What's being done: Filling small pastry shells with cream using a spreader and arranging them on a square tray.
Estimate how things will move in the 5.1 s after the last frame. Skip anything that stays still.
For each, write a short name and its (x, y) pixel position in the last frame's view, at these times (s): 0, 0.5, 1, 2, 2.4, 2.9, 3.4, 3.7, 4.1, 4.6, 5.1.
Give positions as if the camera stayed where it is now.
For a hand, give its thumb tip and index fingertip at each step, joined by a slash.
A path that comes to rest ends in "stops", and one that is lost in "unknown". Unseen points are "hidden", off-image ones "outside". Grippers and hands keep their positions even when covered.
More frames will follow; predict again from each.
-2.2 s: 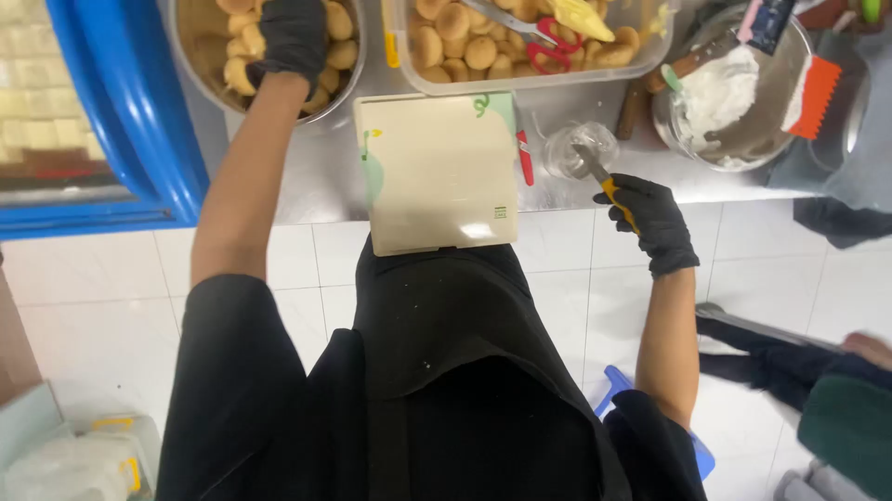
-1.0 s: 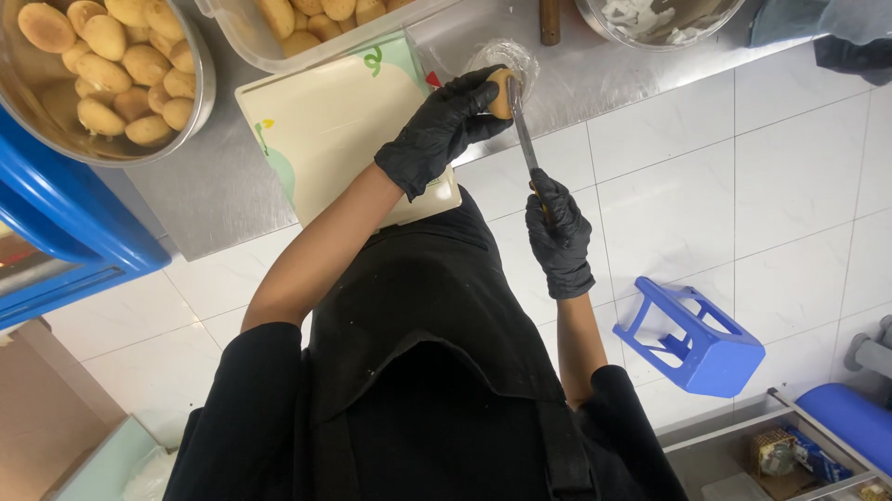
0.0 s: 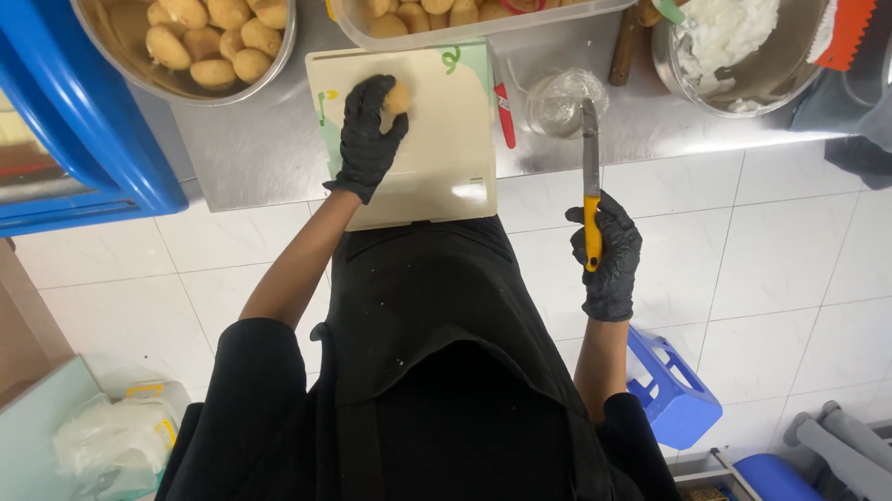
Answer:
yellow-handled spreader knife: (591, 188) (589, 191) (577, 183) (552, 220) (545, 210) (519, 218) (587, 197) (587, 197) (593, 198) (585, 154) (589, 174)
small round golden pastry: (397, 97) (397, 77) stops
small round golden pastry: hidden hidden hidden (508, 137) (487, 147) (449, 109) (361, 97) (372, 85) (366, 92) stops
left hand: (405, 118)/(394, 81) (404, 91)/(382, 56) (209, 21)/(186, 14) (495, 166)/(510, 105) (487, 182)/(478, 110) (456, 152)/(426, 78) (369, 115)/(354, 74) (377, 109)/(363, 63) (335, 91)/(305, 50) (197, 48)/(165, 32) (310, 121)/(316, 73)
right hand: (606, 212)/(597, 193) (597, 213)/(590, 196) (588, 205)/(579, 189) (577, 246)/(568, 219) (572, 240)/(562, 217) (546, 246)/(520, 231) (605, 225)/(583, 209) (603, 225)/(585, 210) (607, 223)/(606, 202) (591, 169)/(595, 155) (609, 185)/(596, 176)

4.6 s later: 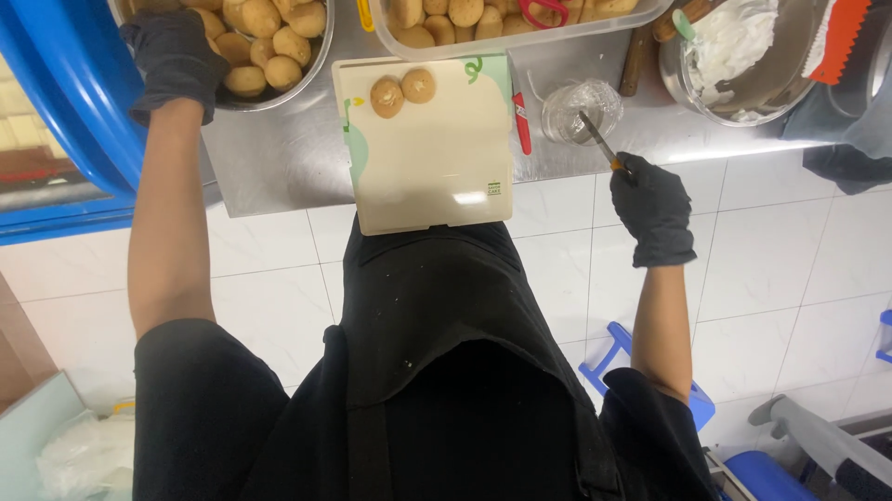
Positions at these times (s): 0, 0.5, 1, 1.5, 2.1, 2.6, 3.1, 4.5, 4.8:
yellow-handled spreader knife: (610, 156) (612, 175) (604, 156) (605, 202) (613, 198) (641, 204) (629, 182) (588, 149) (591, 148)
small round golden pastry: hidden (358, 115) (512, 136) (546, 135) (575, 121) (568, 105) (411, 145) (371, 128) (371, 128)
small round golden pastry: hidden hidden hidden hidden hidden hidden hidden (226, 41) (372, 113)
left hand: (216, 51)/(184, 35) (360, 126)/(363, 79) (522, 148)/(528, 122) (561, 142)/(563, 121) (597, 142)/(597, 97) (588, 135)/(598, 91) (433, 165)/(423, 128) (244, 67)/(207, 24) (380, 142)/(385, 79)
right hand: (616, 171)/(620, 158) (633, 186)/(619, 177) (623, 169)/(613, 157) (611, 239)/(620, 214) (604, 241)/(622, 215) (647, 243)/(650, 218) (634, 216)/(636, 194) (602, 164)/(601, 151) (614, 157)/(600, 158)

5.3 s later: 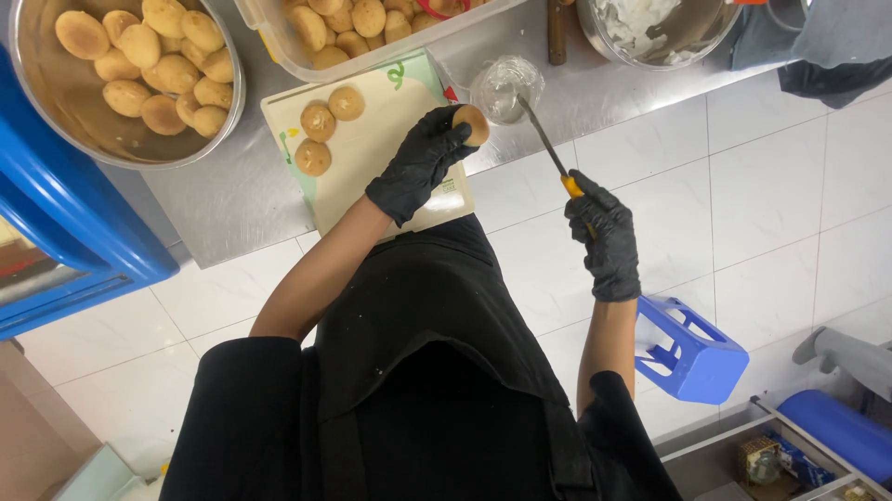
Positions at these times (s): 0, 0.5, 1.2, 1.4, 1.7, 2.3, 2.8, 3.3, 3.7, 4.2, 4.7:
yellow-handled spreader knife: (560, 170) (544, 174) (563, 187) (579, 166) (553, 152) (526, 157) (485, 143) (499, 149) (531, 168) (551, 169) (558, 156)
small round golden pastry: (471, 125) (497, 117) (483, 81) (445, 148) (344, 195) (333, 191) (323, 187) stops
small round golden pastry: hidden hidden hidden hidden hidden hidden hidden hidden (92, 94) (452, 118) (519, 100)
left hand: (463, 130)/(468, 113) (502, 130)/(506, 98) (493, 110)/(471, 67) (445, 177)/(426, 135) (343, 214)/(324, 195) (326, 214)/(318, 197) (109, 110)/(85, 105) (81, 62)/(78, 54) (85, 106)/(91, 81) (432, 117)/(451, 100) (504, 100)/(515, 83)
right hand: (577, 203)/(572, 179) (549, 211)/(556, 193) (579, 219)/(576, 196) (590, 205)/(588, 180) (569, 187)/(566, 163) (547, 186)/(545, 164) (497, 152)/(498, 140) (519, 158)/(512, 152) (546, 185)/(543, 177) (573, 196)/(565, 175) (570, 199)/(578, 173)

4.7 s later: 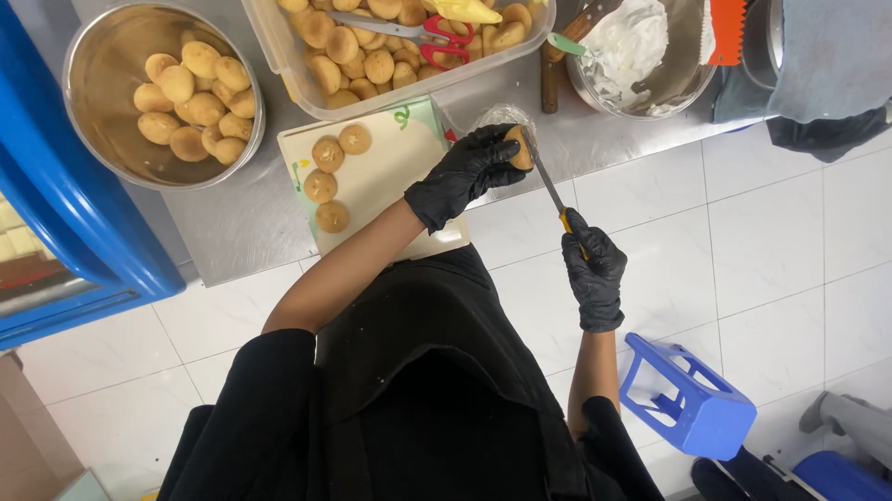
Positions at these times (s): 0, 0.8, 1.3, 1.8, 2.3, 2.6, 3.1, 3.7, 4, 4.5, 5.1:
yellow-handled spreader knife: (555, 199) (557, 202) (575, 213) (522, 195) (523, 196) (521, 195) (524, 206) (517, 163) (542, 169) (536, 195) (536, 191)
small round golden pastry: (520, 147) (519, 136) (450, 175) (395, 201) (347, 223) (321, 236) stops
small round golden pastry: hidden hidden hidden hidden hidden hidden hidden (256, 170) (407, 192) (475, 150) (480, 132)
left hand: (506, 147)/(516, 133) (520, 151)/(509, 116) (449, 196)/(437, 163) (340, 272)/(336, 239) (329, 273)/(331, 243) (258, 194)/(238, 171) (205, 101)/(181, 98) (224, 164)/(246, 132) (394, 188)/(408, 168) (472, 155)/(472, 129) (489, 152)/(475, 111)
right hand: (566, 238)/(573, 215) (566, 241)/(572, 214) (592, 252)/(588, 229) (545, 224)/(543, 204) (543, 225)/(543, 204) (537, 223)/(540, 205) (543, 230)/(543, 213) (537, 164)/(529, 164) (576, 172)/(559, 171) (560, 226)/(558, 205) (554, 228)/(554, 203)

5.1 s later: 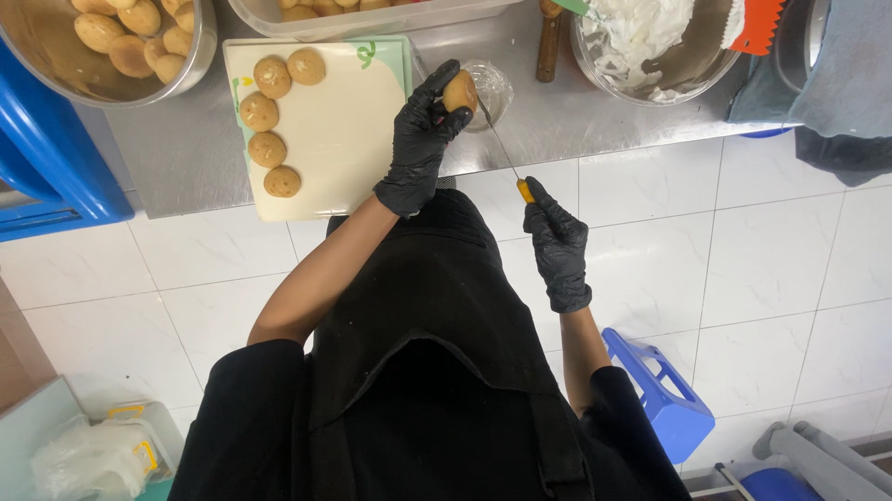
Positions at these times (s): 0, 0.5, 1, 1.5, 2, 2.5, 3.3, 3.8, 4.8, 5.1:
yellow-handled spreader knife: (514, 168) (540, 177) (511, 180) (496, 171) (489, 160) (486, 155) (522, 197) (527, 181) (521, 202) (532, 216)
small round golden pastry: (460, 93) (393, 98) (353, 66) (343, 59) (341, 71) stops
small round golden pastry: hidden hidden hidden hidden hidden (87, 3) (479, 119) (486, 112) (491, 114) (469, 123)
left hand: (466, 118)/(454, 67) (403, 117)/(383, 77) (350, 87)/(343, 48) (352, 93)/(356, 69) (138, 33)/(101, 10) (89, 11)/outside (462, 120)/(480, 106) (474, 122)/(484, 91) (459, 110)/(484, 105) (440, 111)/(473, 107)
right hand: (529, 211)/(532, 184) (563, 209)/(547, 190) (535, 209)/(522, 194) (514, 197)/(507, 184) (504, 180)/(509, 163) (513, 167)/(502, 162) (534, 238)/(543, 211) (534, 226)/(545, 202) (554, 238)/(538, 222) (571, 247)/(558, 232)

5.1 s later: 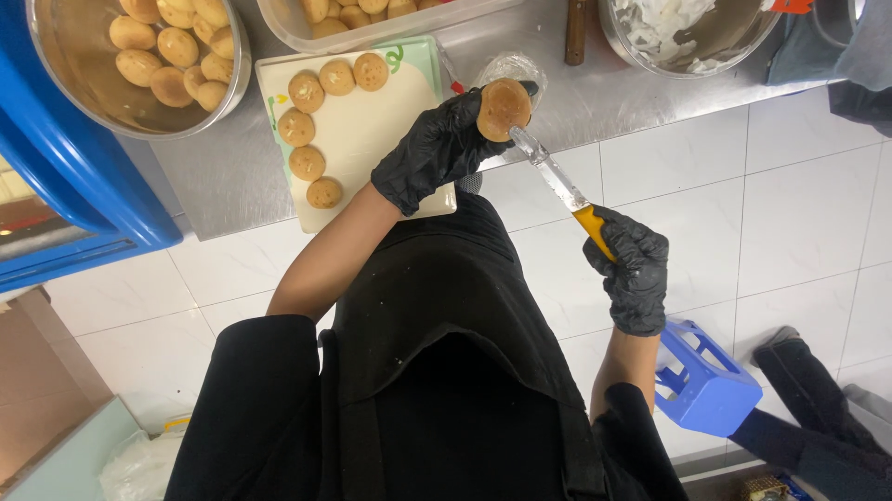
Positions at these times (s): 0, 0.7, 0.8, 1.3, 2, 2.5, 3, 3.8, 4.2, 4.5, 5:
yellow-handled spreader knife: (569, 198) (580, 171) (576, 168) (561, 166) (541, 156) (510, 124) (543, 154) (543, 171) (546, 173) (556, 178) (575, 180)
small round golden pastry: (503, 109) (408, 79) (410, 76) (410, 79) (394, 84) stops
small round golden pastry: hidden hidden hidden hidden hidden outside (402, 121) (495, 119) (495, 117) (502, 113) (430, 131)
left hand: (474, 98)/(506, 92) (408, 99)/(398, 61) (406, 93)/(399, 56) (391, 110)/(400, 71) (211, 9)/outside outside (381, 120)/(394, 104) (486, 126)/(498, 98) (481, 124)/(494, 95) (490, 120)/(503, 91) (434, 150)/(431, 109)
right hand: (610, 227)/(596, 213) (605, 202)/(593, 188) (604, 201)/(591, 188) (589, 190)/(579, 180) (557, 183)/(562, 165) (527, 138)/(528, 130) (576, 168)/(562, 163) (555, 212)/(564, 185) (558, 218)/(570, 191) (565, 224)/(578, 198) (587, 221)/(594, 198)

